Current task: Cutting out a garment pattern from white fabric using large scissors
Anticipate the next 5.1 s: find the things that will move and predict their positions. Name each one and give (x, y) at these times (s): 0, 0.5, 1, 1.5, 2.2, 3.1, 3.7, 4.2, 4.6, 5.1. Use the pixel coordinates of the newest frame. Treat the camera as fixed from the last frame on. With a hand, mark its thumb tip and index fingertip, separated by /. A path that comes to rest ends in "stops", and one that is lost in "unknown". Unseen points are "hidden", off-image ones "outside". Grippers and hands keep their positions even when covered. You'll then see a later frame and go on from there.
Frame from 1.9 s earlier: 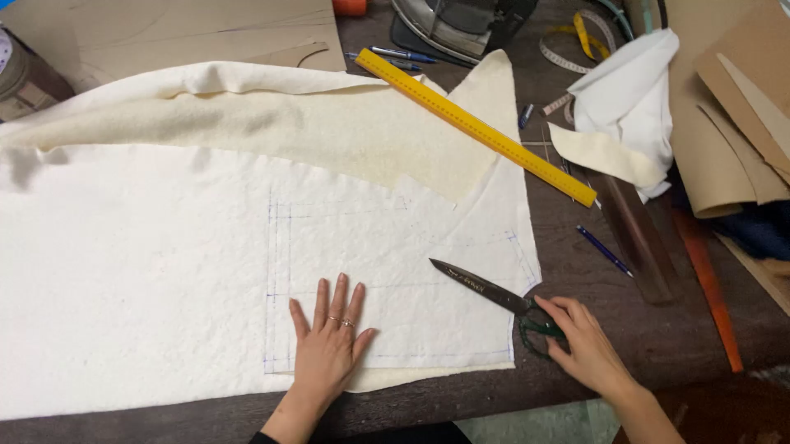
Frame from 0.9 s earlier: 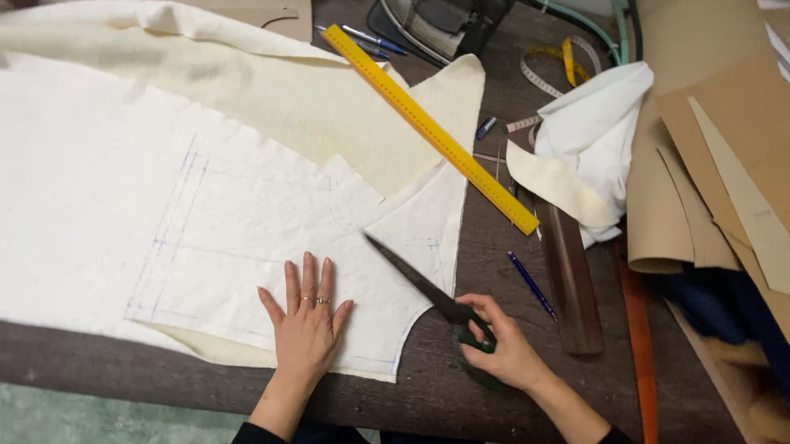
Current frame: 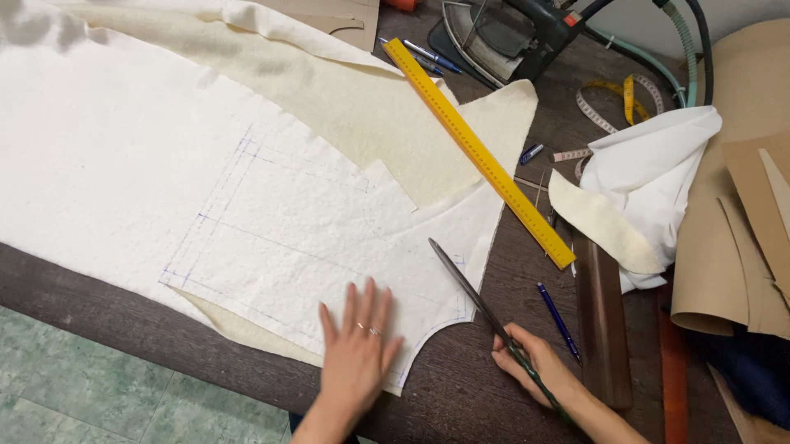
large green-handled scissors: (496, 326) (478, 278) (515, 299) (482, 271) (457, 272) (461, 347) (467, 372) (463, 372) (325, 341) (236, 324)
left hand: (404, 336)/(388, 288) (406, 303)/(399, 259) (470, 331)/(470, 281) (390, 297)/(388, 251) (277, 275)/(236, 242) (257, 309)/(228, 280) (253, 334)/(233, 310) (254, 351)/(245, 329) (152, 334)/(144, 315) (140, 296)/(138, 285)
right hand: (493, 355)/(499, 353) (467, 299)/(468, 303) (505, 323)/(498, 319) (470, 291)/(470, 292) (450, 296)/(449, 295) (466, 369)/(489, 372) (475, 393)/(494, 396) (498, 412)/(484, 368) (320, 355)/(338, 337) (228, 332)/(259, 349)

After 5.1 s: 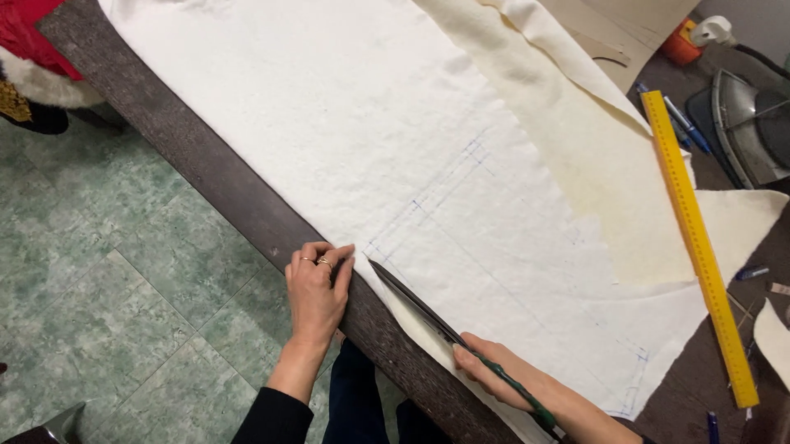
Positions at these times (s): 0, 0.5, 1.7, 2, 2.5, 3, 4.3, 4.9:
large green-handled scissors: (454, 338) (457, 335) (437, 342) (397, 343) (314, 378) (301, 312) (306, 304) (305, 288)
left hand: (352, 259)/(350, 246) (350, 258)/(350, 245) (346, 218)/(347, 213) (349, 208)/(355, 208) (356, 202)/(364, 208) (357, 195)/(362, 200) (369, 174)/(359, 172) (368, 173)/(357, 171)
right hand: (452, 346)/(469, 372) (468, 353)/(466, 336) (427, 361)/(444, 335) (383, 346)/(377, 366) (316, 397)/(284, 382) (299, 327)/(264, 310) (294, 302)/(307, 302) (299, 280)/(277, 292)

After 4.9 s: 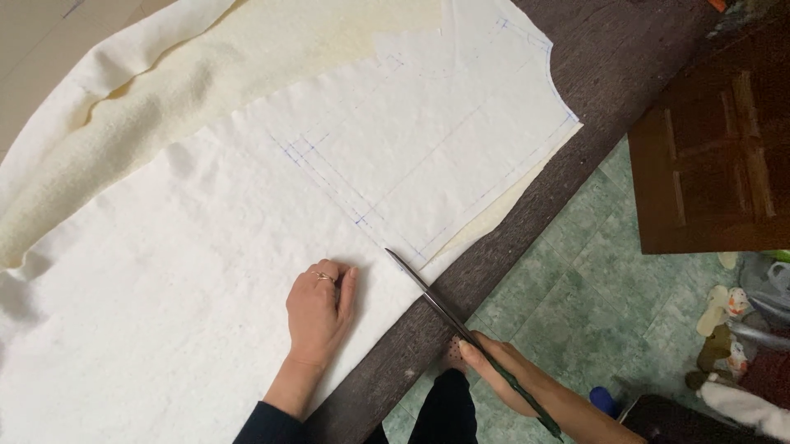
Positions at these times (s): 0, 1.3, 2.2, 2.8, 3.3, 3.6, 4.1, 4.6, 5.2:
large green-handled scissors: (467, 334) (468, 333) (469, 332) (579, 329) (596, 212) (589, 179) (616, 153) (593, 106) (621, 34)
left hand: (352, 271)/(345, 283) (351, 269)/(345, 281) (353, 267)/(344, 282) (437, 259)/(427, 210) (451, 295)/(433, 249) (435, 287)/(427, 280) (479, 211)/(440, 171) (533, 112)/(498, 81) (607, 78)/(577, 55)
right hand: (461, 342)/(470, 362) (470, 342)/(456, 337) (479, 331)/(453, 335) (620, 365)/(581, 335) (609, 226)/(607, 234) (604, 189)/(606, 202) (620, 165)/(641, 174) (614, 113)/(604, 122) (632, 42)/(639, 41)

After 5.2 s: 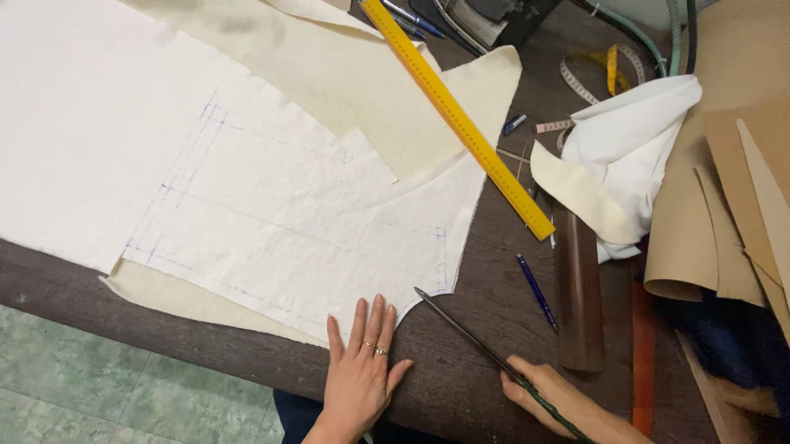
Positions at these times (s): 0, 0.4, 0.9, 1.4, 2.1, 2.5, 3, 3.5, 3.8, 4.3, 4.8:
large green-handled scissors: (504, 365) (489, 361) (458, 354) (456, 370) (481, 379) (481, 388) (468, 388) (458, 389) stops
left hand: (412, 360)/(394, 306) (341, 302)/(314, 257) (232, 265)/(183, 233) (280, 305)/(238, 266) (355, 382)/(326, 341) (340, 379)/(349, 378) (371, 368)/(380, 375) stops
right hand: (500, 381)/(508, 390) (492, 384)/(503, 395) (473, 382)/(480, 386) (462, 395)/(472, 402) (507, 410)/(507, 409) (519, 413)/(494, 387) (490, 412)/(471, 395) (473, 406)/(483, 422) (470, 408)/(489, 416) (465, 407)/(479, 423) (465, 406)/(492, 418)

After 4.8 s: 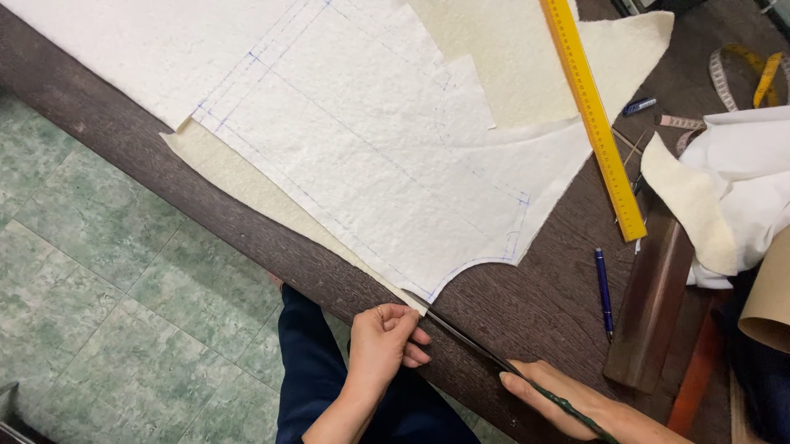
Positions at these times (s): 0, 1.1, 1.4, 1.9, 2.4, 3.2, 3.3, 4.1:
large green-handled scissors: (499, 361) (504, 360) (505, 363) (499, 363) (501, 359) (486, 348) (486, 347) (480, 347)
left hand: (417, 311)/(420, 318) (400, 306)/(396, 311) (380, 275)/(382, 270) (391, 276)/(378, 277) (376, 286)/(391, 270) (397, 289)/(401, 300) stops
right hand: (503, 376)/(526, 395) (565, 429)/(518, 386) (564, 431)/(520, 384) (510, 389)/(502, 379) (554, 424)/(515, 379) (499, 375)/(479, 349) (491, 367)/(485, 377) (479, 361)/(499, 384)

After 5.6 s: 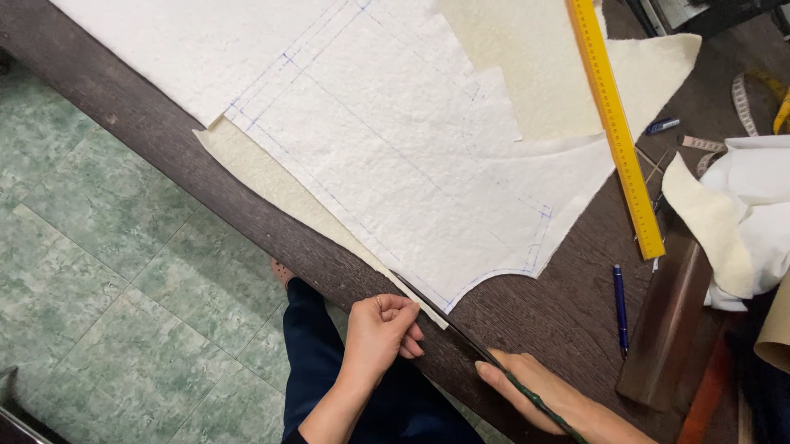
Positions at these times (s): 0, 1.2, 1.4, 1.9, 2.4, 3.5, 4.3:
large green-handled scissors: (481, 352) (456, 332) (456, 331) (459, 335) (441, 316) (437, 315) (419, 297)
left hand: (418, 304)/(421, 313) (374, 262)/(376, 275) (371, 266)/(375, 276) (370, 270)/(375, 275) (374, 267)/(377, 274) (321, 230)/(328, 244) (328, 232)/(333, 243)
right hand: (478, 364)/(501, 382) (457, 345)/(474, 368) (456, 345)/(473, 367) (453, 347)/(476, 370) (442, 329)/(453, 352) (441, 333)/(447, 355) (410, 308)/(417, 332)

